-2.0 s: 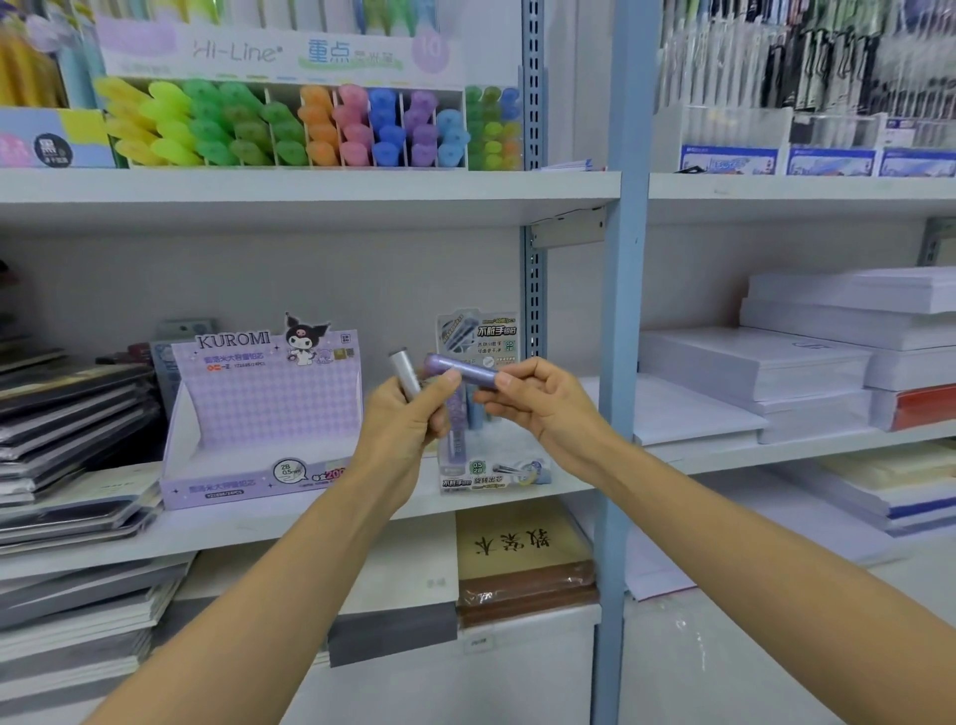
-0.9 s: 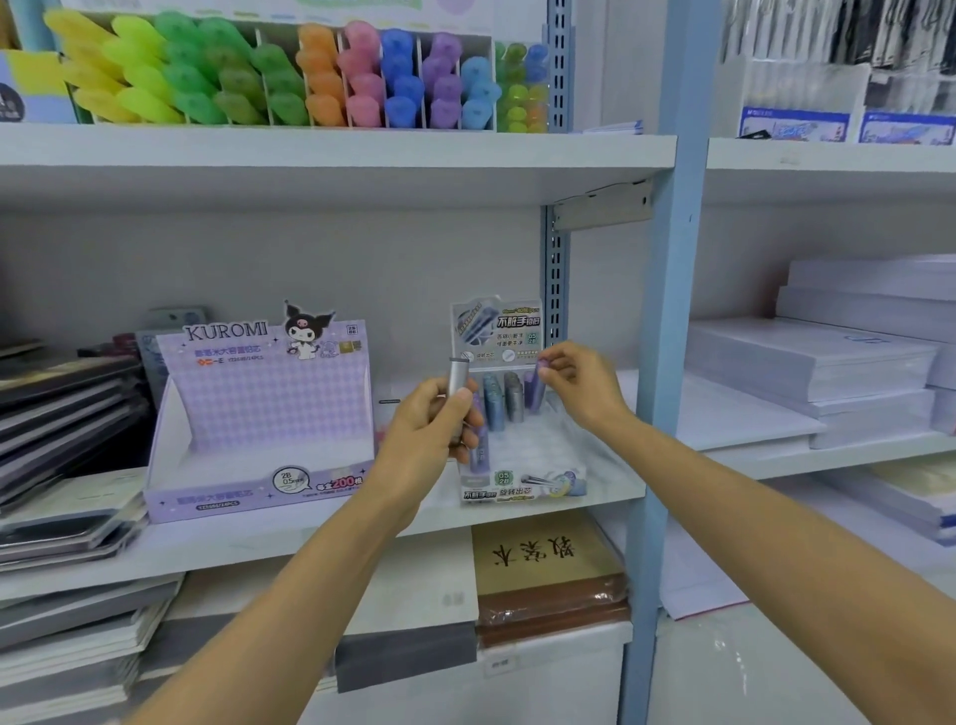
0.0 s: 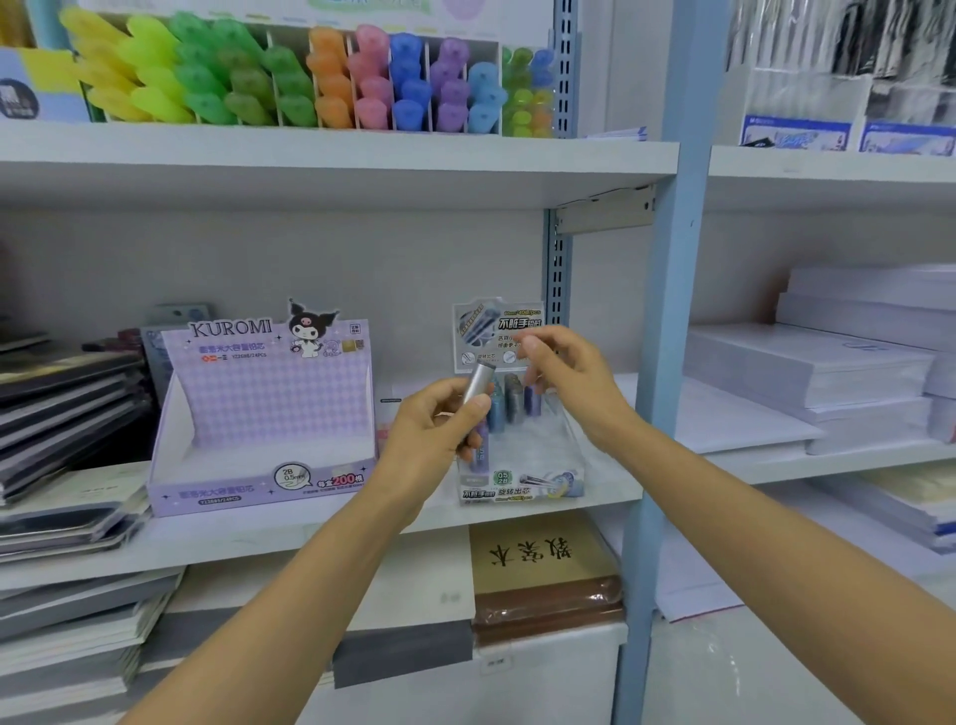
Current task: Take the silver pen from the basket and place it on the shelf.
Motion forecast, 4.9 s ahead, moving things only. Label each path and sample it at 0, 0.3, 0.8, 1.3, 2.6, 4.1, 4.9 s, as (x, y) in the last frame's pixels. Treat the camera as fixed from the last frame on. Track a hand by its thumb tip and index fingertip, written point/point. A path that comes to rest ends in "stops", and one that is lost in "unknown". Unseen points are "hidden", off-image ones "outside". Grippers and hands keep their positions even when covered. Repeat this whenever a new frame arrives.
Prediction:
silver lead refill tube: (475, 390) (486, 386) (491, 400) (540, 391) (517, 400) stops
left hand: (483, 399)/(492, 388) (496, 417)/(493, 392) (490, 392)/(482, 379) (509, 455)/(508, 422) (464, 565)/(479, 515) outside outside
right hand: (524, 342)/(512, 338) (506, 371)/(496, 356) (520, 383)/(504, 381) (554, 361)/(558, 351) (516, 432)/(508, 433) outside outside

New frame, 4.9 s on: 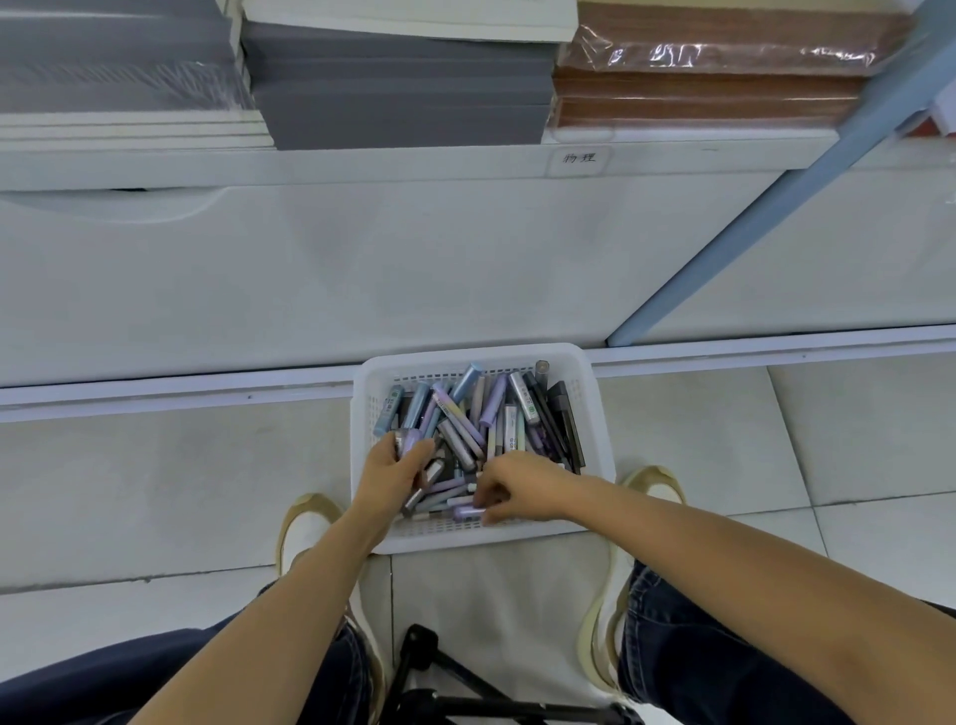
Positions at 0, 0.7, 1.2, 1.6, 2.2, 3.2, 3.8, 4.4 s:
silver lead refill tube: (523, 398) (523, 398) (518, 394) (477, 360) (574, 77) hidden hidden hidden
purple lead refill tube: (469, 511) (460, 448) (444, 442) (433, 396) (434, 173) hidden hidden hidden
purple lead refill tube: (409, 445) (431, 446) (422, 443) (412, 393) (372, 154) hidden hidden hidden
left hand: (426, 440)/(420, 457) (467, 437)/(466, 454) (459, 436)/(450, 457) (454, 383)/(461, 406) (504, 105)/(460, 153) unknown
right hand: (478, 512)/(473, 499) (467, 454)/(462, 438) (499, 437)/(504, 412) (501, 350)/(512, 343) (548, 139)/(575, 53) unknown

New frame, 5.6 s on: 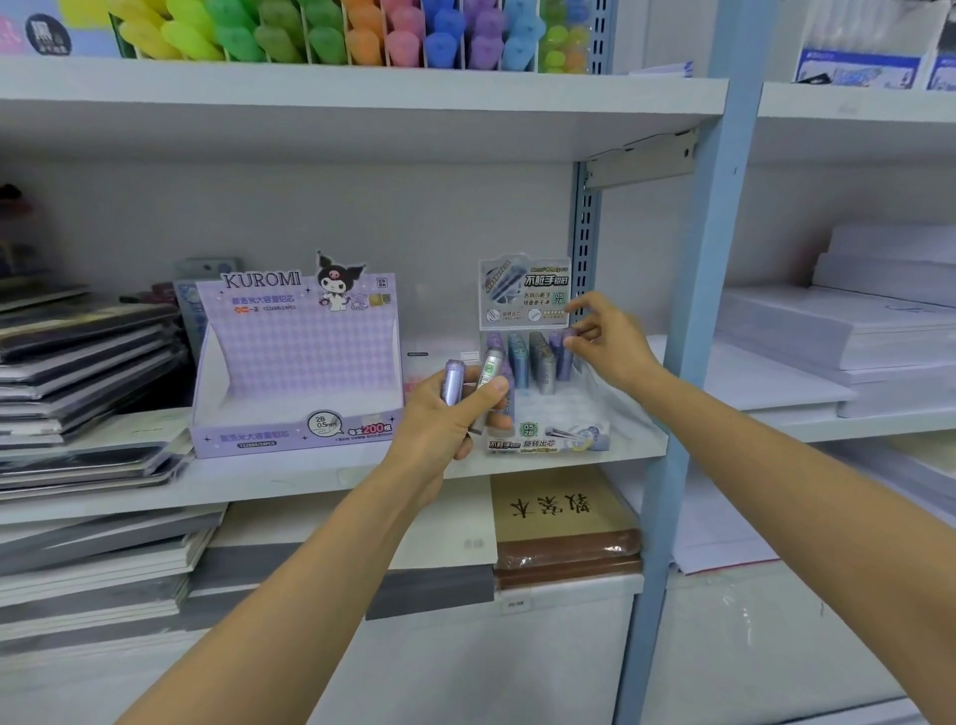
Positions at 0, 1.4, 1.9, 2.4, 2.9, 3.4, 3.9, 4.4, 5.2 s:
purple lead refill tube: (453, 386) (492, 415) (496, 424) (509, 402) (592, 344) (573, 363) (566, 366) (568, 373) (568, 373)
silver lead refill tube: (487, 381) (558, 373) (551, 382) stops
left hand: (503, 378)/(495, 378) (504, 382)/(516, 375) (511, 393)/(510, 391) (527, 399)/(513, 385) (555, 470)/(555, 399) (535, 485)/(554, 418) (530, 485)/(550, 421) (468, 596)/(481, 555) outside
right hand: (567, 342)/(565, 322) (560, 348)/(563, 339) (540, 362)/(549, 353) (541, 355)/(532, 354) (613, 319)/(609, 305) (575, 343)/(568, 334) (567, 358)/(563, 347) (485, 547)/(477, 551) outside

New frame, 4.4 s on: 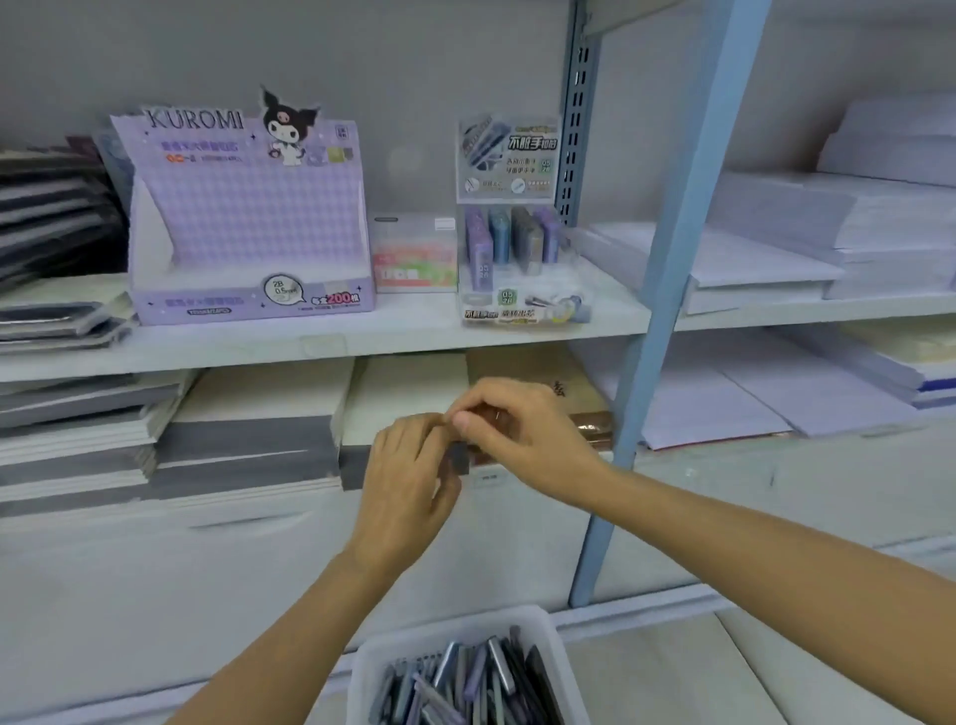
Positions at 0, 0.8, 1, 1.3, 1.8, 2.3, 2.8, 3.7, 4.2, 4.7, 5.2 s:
light blue lead refill tube: hidden (394, 693) (394, 693) (394, 693) (394, 693) (388, 693) (383, 692) (388, 714) (408, 599) (431, 491) (474, 378)
silver lead refill tube: hidden hidden hidden hidden hidden hidden hidden hidden (388, 621) (407, 508) (442, 393)
silver lead refill tube: hidden hidden hidden hidden hidden hidden (336, 723) (336, 710) (359, 624) (390, 509) (420, 397)
silver lead refill tube: hidden hidden (415, 706) (383, 686) (346, 718) (348, 712) outside (325, 722) (370, 631) (378, 522) (403, 407)
left hand: (442, 464)/(456, 427) outside/(379, 719) outside/(376, 715) (388, 678)/(396, 686) (360, 709)/outside (370, 693)/outside (342, 717)/outside (343, 707)/(347, 718) (405, 633)/(395, 645) (424, 516)/(419, 505) (460, 403)/(459, 407)
right hand: (459, 412)/(450, 417) outside/(441, 718) (416, 712)/(429, 708) (382, 712)/(381, 705) outside (371, 693)/(365, 685) (374, 700)/(393, 701) outside/(378, 706) (387, 612)/(400, 596) (432, 469)/(438, 462) (488, 339)/(466, 327)

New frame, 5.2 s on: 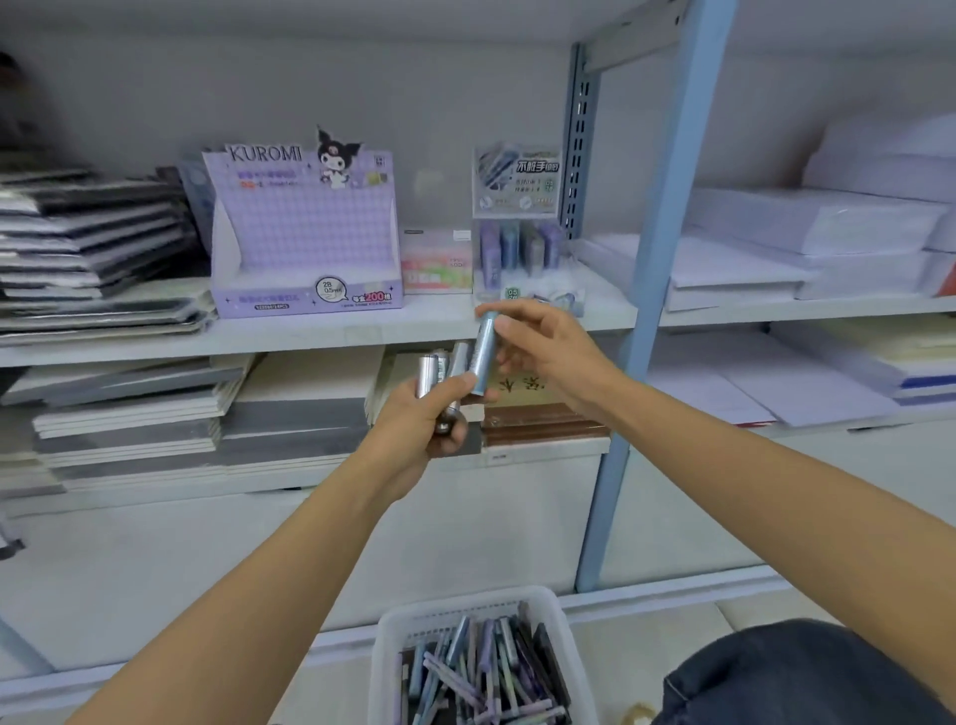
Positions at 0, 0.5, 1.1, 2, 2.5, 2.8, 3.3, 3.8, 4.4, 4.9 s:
light blue lead refill tube: (484, 354) (538, 273) (537, 225) (510, 247) (515, 236) (519, 227) stops
silver lead refill tube: (459, 368) (492, 300) (472, 259) (465, 263) (494, 264) (506, 242) (527, 282) (576, 225) (546, 254) (541, 261)
silver lead refill tube: (441, 371) (471, 303) (455, 266) (442, 266) (468, 261) (455, 252) (482, 253) (496, 251) (493, 265) (499, 267)
silver lead refill tube: (427, 378) (460, 308) (446, 270) (433, 273) (455, 265) (438, 257) (469, 252) (479, 257) (464, 276) (463, 281)
left hand: (472, 374)/(472, 382) (508, 305)/(498, 314) (488, 260)/(484, 280) (484, 270)/(467, 273) (511, 266)/(495, 266) (496, 251)/(480, 257) (524, 255)/(513, 254) (515, 253)/(515, 264) (504, 271)/(500, 263) (496, 271)/(505, 280)
right hand: (496, 323)/(478, 314) (553, 240)/(552, 232) (548, 195)/(561, 193) (506, 229)/(511, 237) (500, 236)/(493, 231) (532, 236)/(532, 238) (527, 277)/(530, 249) (579, 219)/(592, 195) (546, 251)/(557, 231) (554, 234)/(546, 221)

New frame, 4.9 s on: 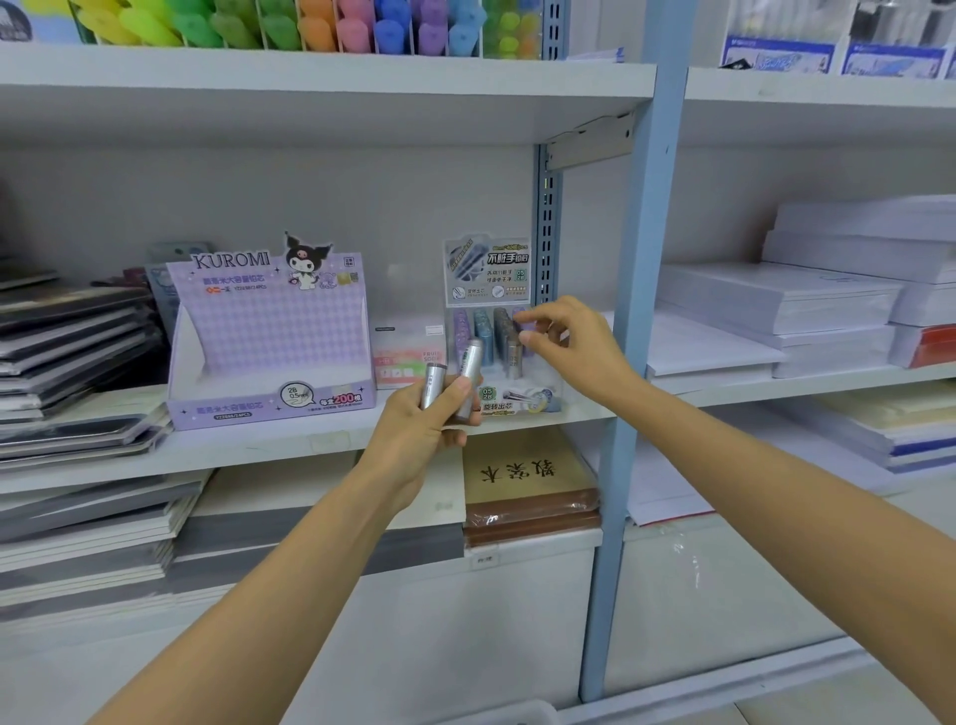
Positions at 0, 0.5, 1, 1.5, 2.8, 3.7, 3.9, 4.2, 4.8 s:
silver lead refill tube: (471, 368) (506, 354) (521, 356) (516, 368) hidden (516, 361) (516, 361) (516, 361) hidden
silver lead refill tube: (433, 387) (441, 383) (453, 399) (464, 396) (513, 395) (535, 336) (532, 343) hidden hidden
left hand: (466, 376)/(477, 383) (471, 364)/(480, 376) (462, 387)/(476, 382) (482, 408)/(471, 375) (514, 386)/(519, 374) (491, 445)/(497, 373) (489, 449)/(497, 376) (481, 460)/(491, 399) outside
right hand: (525, 332)/(517, 318) (516, 332)/(505, 317) (517, 339)/(523, 326) (507, 357)/(520, 350) (515, 370)/(501, 349) (538, 323)/(536, 309) (535, 336)/(529, 324) (547, 348)/(537, 337) outside

